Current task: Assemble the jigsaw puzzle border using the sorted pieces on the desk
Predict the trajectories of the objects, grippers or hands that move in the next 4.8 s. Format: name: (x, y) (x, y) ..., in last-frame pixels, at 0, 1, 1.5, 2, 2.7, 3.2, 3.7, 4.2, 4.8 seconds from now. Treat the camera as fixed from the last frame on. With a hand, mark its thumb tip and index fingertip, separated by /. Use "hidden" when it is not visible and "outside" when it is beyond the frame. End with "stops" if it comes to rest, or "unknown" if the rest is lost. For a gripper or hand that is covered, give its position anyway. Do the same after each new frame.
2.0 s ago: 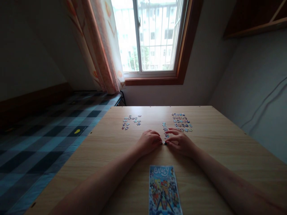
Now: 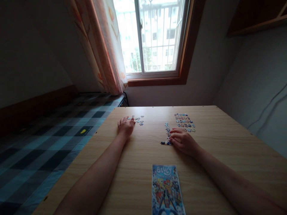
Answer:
dark and white jigsaw piece: (134, 122) (154, 137) (152, 137) (154, 138) (159, 141) stops
left hand: (132, 119)/(133, 122) (154, 137)/(154, 139) (151, 134)/(155, 133) (153, 138)/(155, 139) (158, 142)/(159, 141) (160, 141)/(160, 141) (160, 141)/(160, 141) (160, 140)/(160, 140) (159, 139)/(159, 138)
right hand: (172, 139)/(170, 140) (171, 140)/(169, 140) (172, 139)/(169, 140) (169, 143)/(166, 142) (168, 145)/(163, 144) (168, 145)/(163, 144) (168, 146)/(163, 144) (170, 140)/(165, 138) (171, 139)/(167, 132)

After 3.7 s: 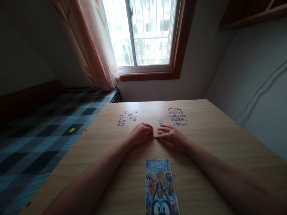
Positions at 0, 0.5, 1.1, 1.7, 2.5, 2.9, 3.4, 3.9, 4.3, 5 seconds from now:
left hand: (154, 136)/(153, 137) (153, 135)/(153, 135) (152, 134)/(152, 133) (153, 134)/(153, 134) (152, 131)/(151, 133) (150, 128)/(145, 132) (153, 134)/(147, 135) (153, 134)/(147, 135) (153, 134)/(147, 135) (149, 135)/(146, 136)
right hand: (161, 140)/(156, 139) (163, 134)/(159, 133) (164, 134)/(160, 127) (164, 134)/(160, 127) (166, 131)/(161, 125) (170, 130)/(162, 127) (167, 133)/(162, 129) (167, 133)/(162, 129) (168, 133)/(162, 129) (171, 132)/(165, 133)

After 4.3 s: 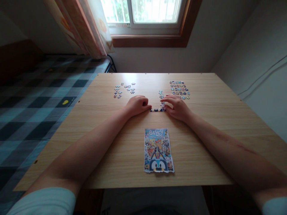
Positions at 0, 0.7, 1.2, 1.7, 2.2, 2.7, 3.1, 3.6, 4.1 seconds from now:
blue patterned jigsaw piece: hidden hidden hidden (110, 87) (103, 94) (101, 100) (122, 112) (146, 110) (145, 110)
left hand: (150, 107)/(144, 107) (146, 107)/(142, 109) (145, 107)/(142, 108) (105, 90)/(111, 88) (101, 93)/(104, 93) (100, 100)/(100, 103) (120, 113)/(119, 116) (142, 111)/(142, 112) (142, 111)/(144, 109)
right hand: (166, 106)/(160, 102) (170, 105)/(163, 106) (169, 105)/(163, 107) (169, 105)/(163, 107) (170, 103)/(164, 105) (169, 102)/(164, 105) (169, 102)/(164, 105) (164, 109)/(157, 110) (157, 116)/(150, 109)

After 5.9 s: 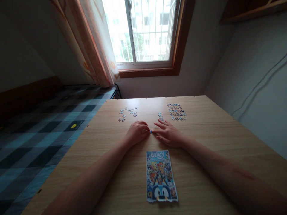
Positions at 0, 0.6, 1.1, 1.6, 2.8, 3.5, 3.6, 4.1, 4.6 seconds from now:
right hand: (157, 138)/(152, 132) (163, 125)/(158, 120) (164, 127)/(161, 119) (163, 127)/(160, 122) (163, 128)/(159, 124) (164, 127)/(160, 123) (164, 127)/(160, 124) stops

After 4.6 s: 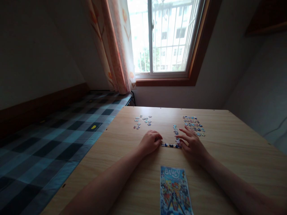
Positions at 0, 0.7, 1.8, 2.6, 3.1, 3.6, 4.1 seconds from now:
light blue jigsaw piece: hidden (137, 119) (131, 119) (136, 135) (157, 130) (166, 124) (167, 126)
left hand: (160, 140)/(162, 141) (135, 123)/(138, 121) (131, 117)/(131, 120) (136, 142)/(135, 135) (156, 132)/(157, 130) (166, 123)/(167, 124) (165, 125)/(166, 124)
right hand: (181, 141)/(176, 137) (182, 140)/(176, 138) (181, 140)/(176, 138) (181, 138)/(175, 133) (180, 136)/(176, 130) (180, 127)/(174, 122) (179, 127)/(173, 124)

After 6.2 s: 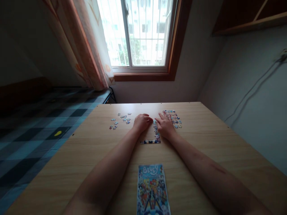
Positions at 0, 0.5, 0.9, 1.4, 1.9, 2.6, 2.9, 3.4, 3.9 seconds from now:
small multicolored jigsaw piece: hidden hidden hidden hidden (115, 128) (125, 130) (129, 131) (137, 132) (136, 133)
left hand: (151, 120)/(152, 120) (152, 120)/(153, 120) (148, 117)/(150, 117) (149, 120)/(149, 121) (147, 122)/(147, 122) (127, 131)/(125, 125) (125, 130)/(122, 124) (136, 134)/(138, 137) (135, 132)/(135, 133)

